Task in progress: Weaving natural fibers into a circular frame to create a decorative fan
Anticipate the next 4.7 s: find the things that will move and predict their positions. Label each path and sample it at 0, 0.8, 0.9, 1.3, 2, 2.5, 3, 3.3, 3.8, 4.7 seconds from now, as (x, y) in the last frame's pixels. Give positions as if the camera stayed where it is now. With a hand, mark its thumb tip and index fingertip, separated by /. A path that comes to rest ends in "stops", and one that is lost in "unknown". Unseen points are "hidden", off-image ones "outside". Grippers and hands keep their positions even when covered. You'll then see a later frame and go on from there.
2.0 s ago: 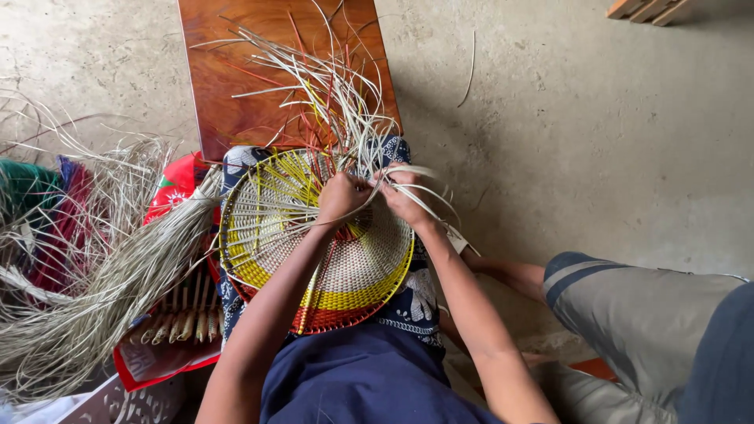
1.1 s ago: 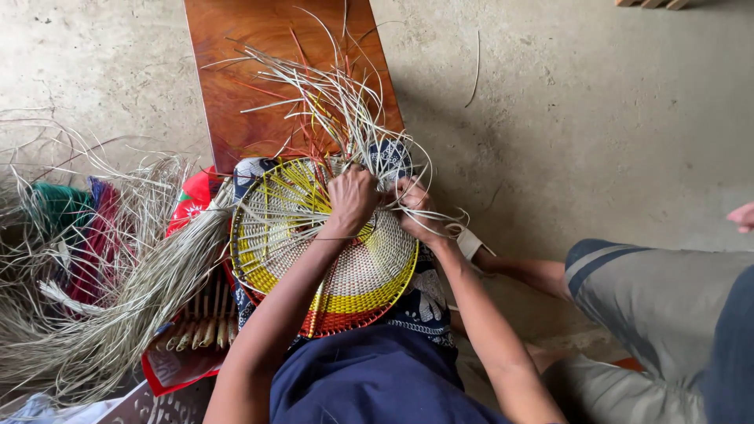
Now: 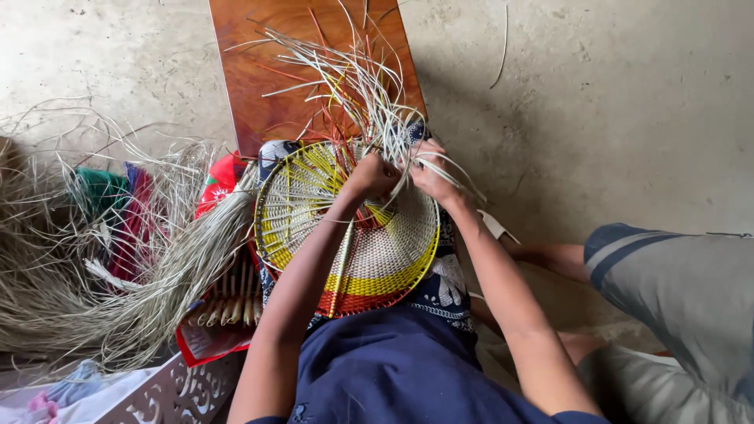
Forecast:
left hand: (401, 187)/(395, 185) (393, 184)/(390, 184) (393, 183)/(388, 179) (394, 177)/(390, 183) (393, 178)/(393, 178) (387, 175)/(389, 177) (398, 182)/(389, 183) (391, 182)/(394, 178) (398, 176)/(391, 177) (399, 180)/(391, 177)
right hand: (404, 163)/(404, 165) (400, 166)/(402, 165) (399, 163)/(401, 163) (401, 179)/(406, 182) (401, 156)/(405, 156) (395, 167)/(399, 163) (400, 173)/(407, 167) (402, 157)/(404, 155) (404, 182)/(412, 183) (404, 168)/(408, 169)

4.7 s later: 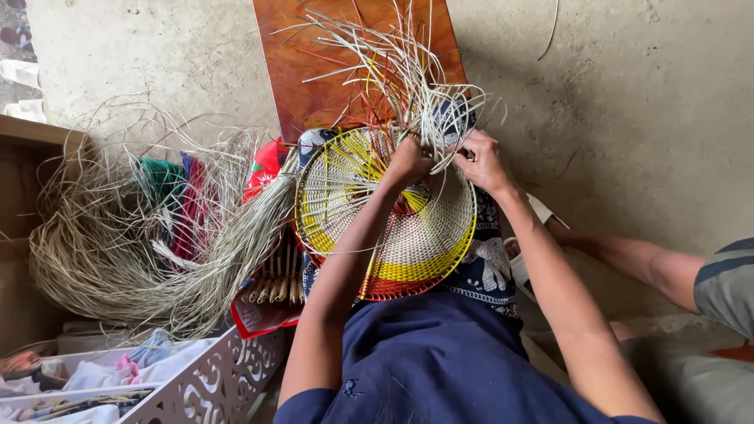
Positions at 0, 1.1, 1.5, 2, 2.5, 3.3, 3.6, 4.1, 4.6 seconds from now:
right hand: (445, 153)/(449, 153) (447, 160)/(451, 158) (451, 159)/(456, 158) (451, 162)/(455, 160) (446, 159)/(452, 158) (443, 141)/(448, 141) (447, 147)/(449, 147) (451, 130)/(448, 114) (453, 162)/(448, 150)

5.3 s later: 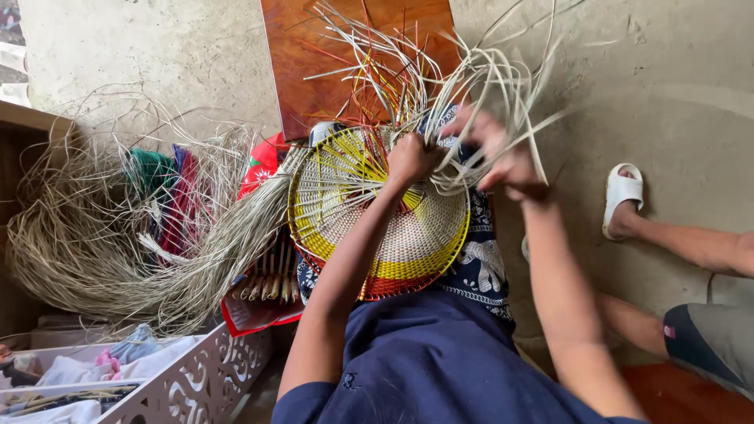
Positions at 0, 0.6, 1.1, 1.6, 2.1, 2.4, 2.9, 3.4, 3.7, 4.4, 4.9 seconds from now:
left hand: (442, 150)/(422, 156) (403, 82)/(398, 74) (310, 8)/(291, 6) (437, 170)/(444, 154) (441, 173)/(444, 155) (441, 171)/(440, 152) (443, 177)/(448, 153) (442, 176)/(445, 156) (443, 178)/(446, 158) (442, 176)/(448, 154) (443, 172)/(449, 153)
right hand: (484, 185)/(463, 104) (451, 190)/(440, 208) (465, 182)/(445, 202) (478, 181)/(473, 183) (495, 173)/(499, 154) (453, 164)/(450, 147) (454, 158)/(454, 156) (453, 157)/(454, 153) (454, 135)/(455, 135) (449, 150)/(451, 150) (457, 144)/(458, 141)

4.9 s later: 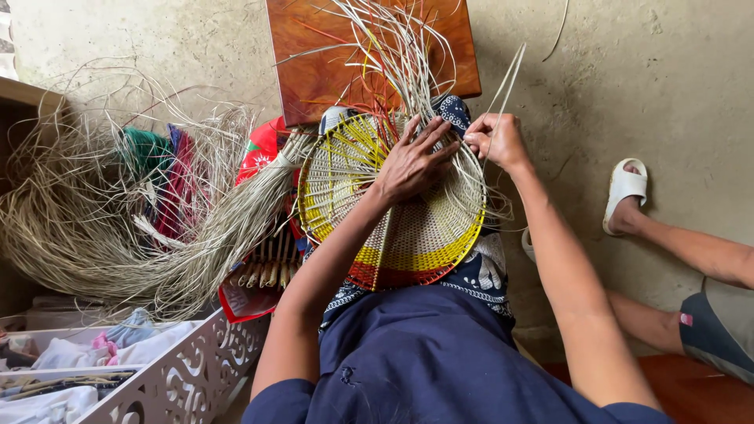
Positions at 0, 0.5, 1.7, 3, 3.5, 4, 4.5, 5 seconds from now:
left hand: (451, 164)/(459, 145) (454, 141)/(456, 139) (457, 145)/(453, 147) (457, 140)/(458, 136) (463, 146)/(457, 146) (467, 141)/(469, 141) (467, 136)/(469, 135) (459, 146)/(454, 142)
right hand: (466, 136)/(466, 133) (475, 137)/(476, 132) (471, 143)/(461, 136) (475, 151)/(465, 146) (472, 154)/(470, 145) (618, 48)/(602, 45) (519, 120)/(516, 118) (472, 154)/(460, 141)

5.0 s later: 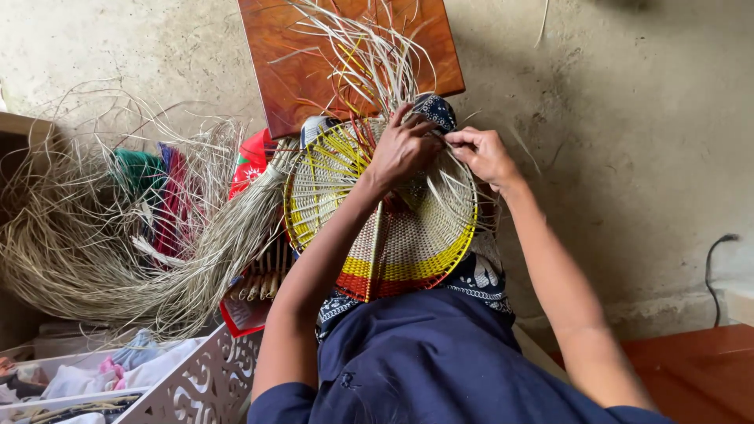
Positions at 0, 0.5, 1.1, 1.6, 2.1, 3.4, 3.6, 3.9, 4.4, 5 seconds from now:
left hand: (441, 147)/(436, 142) (442, 149)/(441, 144) (443, 141)/(446, 133) (444, 134)/(445, 130) (436, 146)/(433, 142) (441, 134)/(441, 131) (435, 144)/(433, 142) (441, 149)/(441, 143) (375, 214)/(372, 213) (378, 192)/(373, 188)
right hand: (456, 153)/(442, 141) (453, 152)/(444, 144) (502, 80)/(495, 99) (445, 154)/(444, 155) (450, 153)/(441, 136) (449, 151)/(450, 156) (451, 150)/(444, 146) (448, 156)/(441, 145) (453, 148)/(443, 132) unknown

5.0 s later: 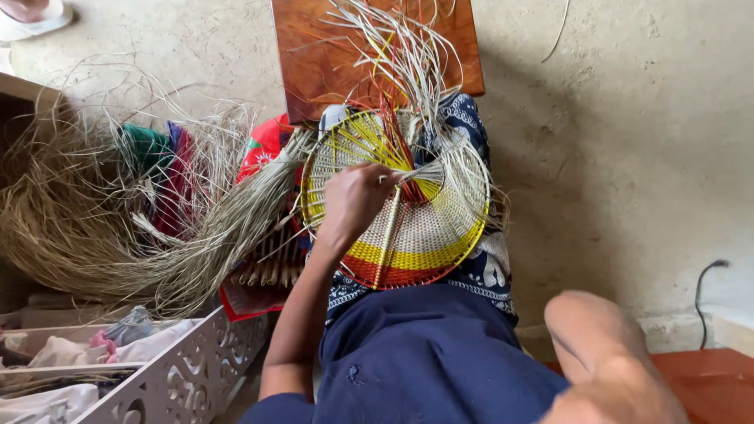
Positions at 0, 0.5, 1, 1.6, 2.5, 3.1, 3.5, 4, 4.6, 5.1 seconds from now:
left hand: (395, 182)/(389, 178) (406, 183)/(401, 185) (365, 180)/(359, 184) (314, 153)/(316, 158) (424, 154)/(412, 158) (402, 183)/(393, 181) (281, 274)/(273, 275) (418, 165)/(413, 168) (361, 216)/(357, 219) (329, 236)/(326, 239)

